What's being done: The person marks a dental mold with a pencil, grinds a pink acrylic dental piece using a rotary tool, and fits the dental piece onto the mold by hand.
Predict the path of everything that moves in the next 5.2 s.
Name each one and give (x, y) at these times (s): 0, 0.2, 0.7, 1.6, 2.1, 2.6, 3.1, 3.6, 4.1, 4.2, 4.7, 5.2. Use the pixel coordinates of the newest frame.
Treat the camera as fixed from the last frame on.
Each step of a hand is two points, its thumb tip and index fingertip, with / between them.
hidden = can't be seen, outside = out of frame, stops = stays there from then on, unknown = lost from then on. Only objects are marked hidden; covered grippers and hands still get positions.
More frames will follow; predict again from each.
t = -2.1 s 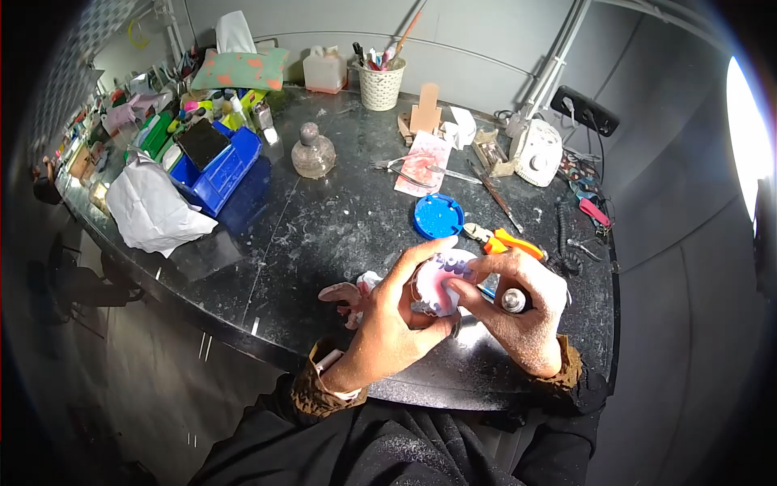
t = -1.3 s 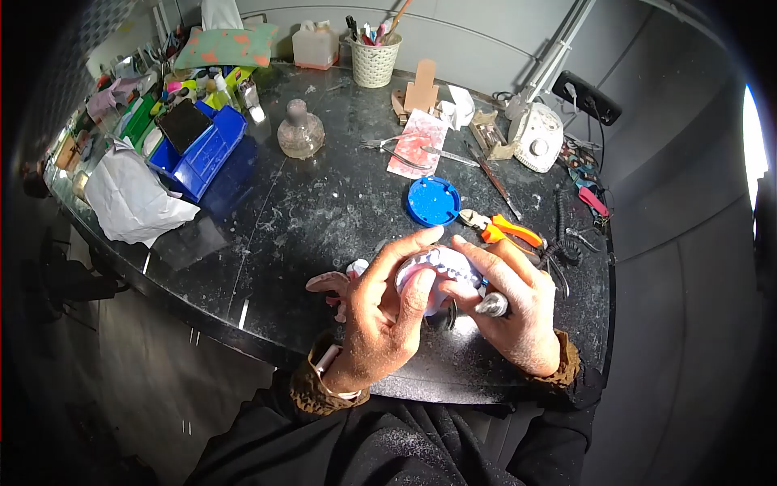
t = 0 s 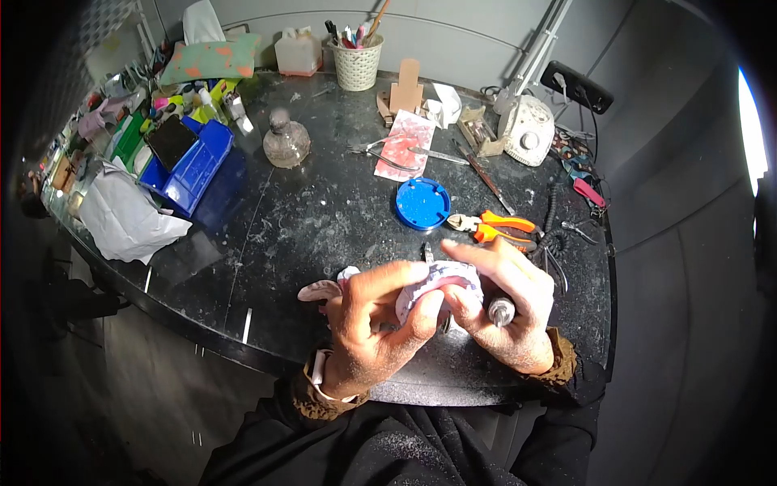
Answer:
pale blue dental mold: (438, 287) (442, 300) (446, 314) (428, 263) (428, 279) (436, 264) (439, 303) (438, 360) (424, 374) stops
pink acrylic dental piece: (447, 284) (448, 300) (451, 319) (428, 255) (423, 274) (439, 260) (433, 292) (440, 339) (428, 354) stops
rotary tool handpiece: (501, 310) (502, 323) (509, 335) (490, 276) (484, 291) (488, 275) (500, 285) (525, 332) (506, 352) stops
left hand: (438, 304)/(409, 258) (439, 312)/(405, 286) (441, 329)/(409, 303) (428, 271)/(393, 209) (409, 265)/(429, 262) (414, 260)/(421, 224) (404, 310)/(421, 301) (411, 374)/(416, 339) (397, 389)/(405, 360) (395, 388)/(403, 359) (406, 378)/(390, 363) (407, 383)/(389, 373)
right hand: (449, 289)/(455, 254) (437, 313)/(460, 280) (441, 325)/(469, 301) (437, 278)/(442, 242) (439, 284)/(442, 241) (444, 264)/(450, 232) (450, 299)/(445, 268) (480, 352)/(463, 339) (465, 365)/(447, 360) (461, 369)/(446, 358) (465, 390)/(451, 365) (474, 381)/(452, 362)

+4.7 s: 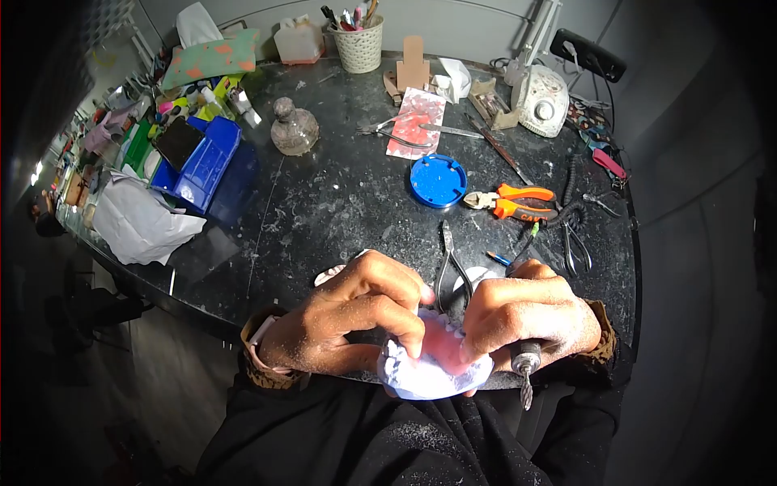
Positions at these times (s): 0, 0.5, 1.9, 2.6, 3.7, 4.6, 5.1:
pale blue dental mold: (435, 361) (436, 364) (421, 357) (418, 339) (412, 339) (407, 337) (415, 339)
pink acrylic dental piece: (442, 345) (440, 345) (429, 339) (431, 328) (424, 329) stops
rotary tool handpiece: (526, 335) (522, 332) (523, 325) (526, 327) (516, 324) (505, 319) (520, 320)
left hand: (421, 366)/(402, 351) (421, 371)/(402, 361) (388, 378)/(382, 337) (397, 353)/(395, 313) (381, 365)/(383, 312) (382, 368)/(379, 320) (384, 354)/(373, 321)
right hand: (482, 378)/(466, 352) (490, 369)/(467, 349) (484, 350)/(468, 348) (478, 364)/(466, 342) (471, 357)/(465, 334) (458, 348)/(457, 328) (481, 358)/(463, 342)

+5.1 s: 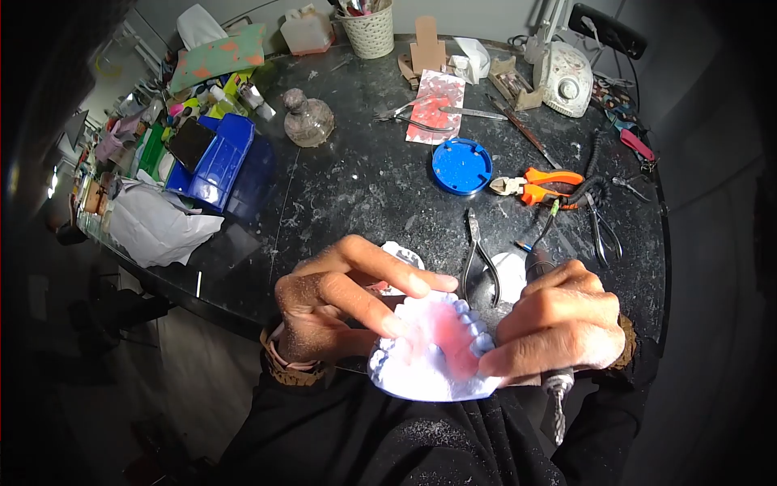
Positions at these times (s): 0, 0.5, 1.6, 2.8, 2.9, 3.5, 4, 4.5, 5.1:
pale blue dental mold: (433, 350) (443, 349) (430, 283) (412, 282) (411, 284) (424, 265) (460, 285) (421, 292) (447, 338)
pink acrylic dental piece: (446, 333) (447, 329) (439, 267) (428, 279) (428, 281) (433, 253) (471, 295) (439, 305) (460, 348)
rotary tool handpiece: (550, 330) (559, 336) (534, 296) (516, 285) (516, 286) (531, 264) (538, 277) (534, 339) (547, 344)
left hand: (401, 364)/(388, 330) (418, 348)/(395, 341) (386, 298)/(403, 210) (417, 280)/(412, 237) (417, 280)/(415, 240) (378, 246)/(407, 222) (422, 328)/(464, 228) (428, 361)/(373, 223) (451, 395)/(384, 288)
right hand: (505, 371)/(485, 357) (513, 373)/(482, 368) (491, 343)/(456, 318) (465, 317)/(446, 315) (465, 318)/(445, 317) (480, 293)/(462, 277) (479, 256)/(487, 240) (458, 348)/(464, 318) (481, 380)/(465, 378)

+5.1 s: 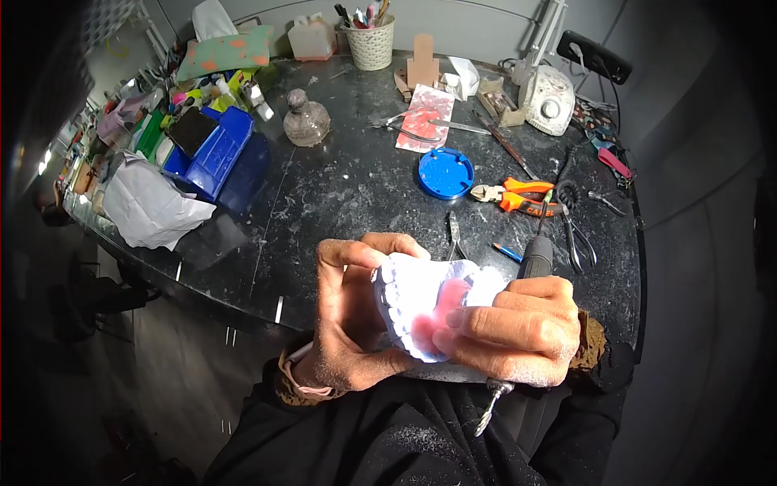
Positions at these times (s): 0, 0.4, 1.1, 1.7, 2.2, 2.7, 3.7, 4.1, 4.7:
pale blue dental mold: (431, 304) (426, 297) (408, 294) (409, 301) (412, 309) (410, 316) (404, 312) (404, 315) (414, 286)
pink acrylic dental piece: (443, 313) (439, 305) (432, 290) (427, 293) (427, 310) (425, 322) (423, 314) (425, 312) (429, 296)
rotary tool handpiece: (523, 312) (512, 305) (515, 301) (512, 298) (517, 292) (514, 295) stops
left hand: (434, 363)/(377, 250) (427, 356)/(364, 251) (434, 338)/(351, 279) (439, 341)/(373, 308) (439, 344)/(398, 347) (415, 368)/(394, 355) (441, 359)/(362, 340) (439, 353)/(360, 338) (416, 345)/(358, 256)
right hand: (462, 352)/(448, 340) (458, 342)/(439, 335) (461, 337)/(438, 318) (460, 324)/(436, 275) (464, 326)/(430, 301) (452, 334)/(428, 313) (464, 341)/(439, 320) (461, 332)/(434, 314) (457, 322)/(419, 323)

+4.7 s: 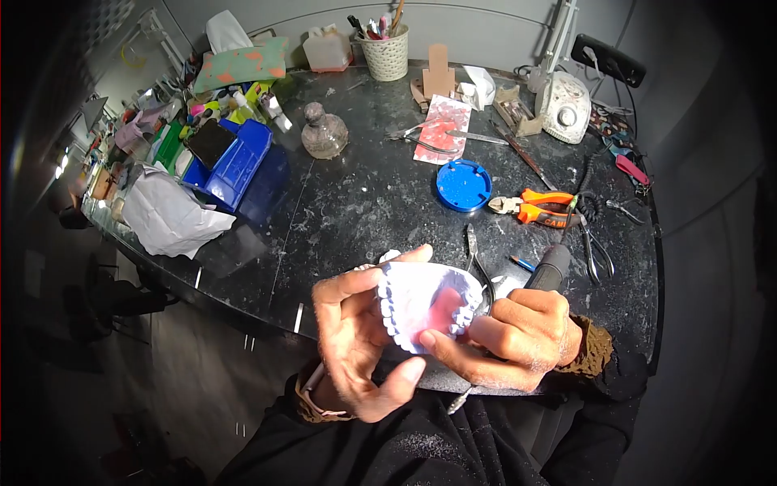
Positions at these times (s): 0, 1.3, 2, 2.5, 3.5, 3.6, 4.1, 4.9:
pale blue dental mold: (427, 304) (426, 336) (430, 356) (413, 334) (430, 364) (429, 366) (431, 372) (417, 363)
pink acrylic dental piece: (442, 313) (447, 336) (445, 361) (430, 339) (420, 353) (421, 355) (420, 360) (419, 349)
rotary tool handpiece: (522, 313) (519, 325) (514, 322) (521, 322) (506, 343) (506, 346) (508, 350) (503, 346)
left hand: (427, 362)/(371, 275) (374, 382)/(431, 263) (428, 432)/(417, 294) (450, 392)/(363, 289) (415, 420)/(403, 371) (416, 424)/(401, 373) (420, 428)/(404, 384) (406, 422)/(389, 367)
right hand: (470, 338)/(431, 339) (468, 340)/(452, 349) (452, 350)/(436, 349) (470, 349)/(453, 326) (462, 342)/(434, 303) (462, 344)/(434, 305) (464, 353)/(435, 315) (460, 352)/(434, 327)

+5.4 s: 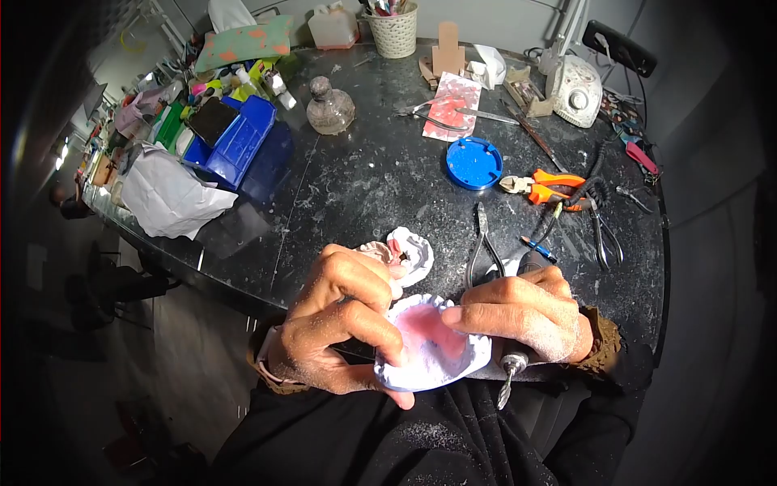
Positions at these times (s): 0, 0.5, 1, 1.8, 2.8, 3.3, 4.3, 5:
pale blue dental mold: (431, 344) (431, 342) (428, 348) (429, 346) (434, 356) (436, 362) (433, 353) (434, 352)
pink acrylic dental piece: (432, 328) (432, 328) (433, 333) (441, 339) (442, 345) (436, 344) (432, 337) (432, 336)
left hand: (417, 408)/(402, 353) (419, 403)/(404, 352) (410, 414)/(413, 342) (411, 411)/(407, 333) (412, 399)/(409, 350) (412, 385)/(420, 369) (403, 369)/(397, 375) (424, 373)/(413, 360)
right hand: (476, 338)/(450, 308) (475, 340)/(450, 313) (476, 339)/(451, 316) (475, 345)/(454, 317) (483, 364)/(461, 352) (486, 364)/(458, 340) (472, 353)/(457, 374) (472, 355)/(458, 351)

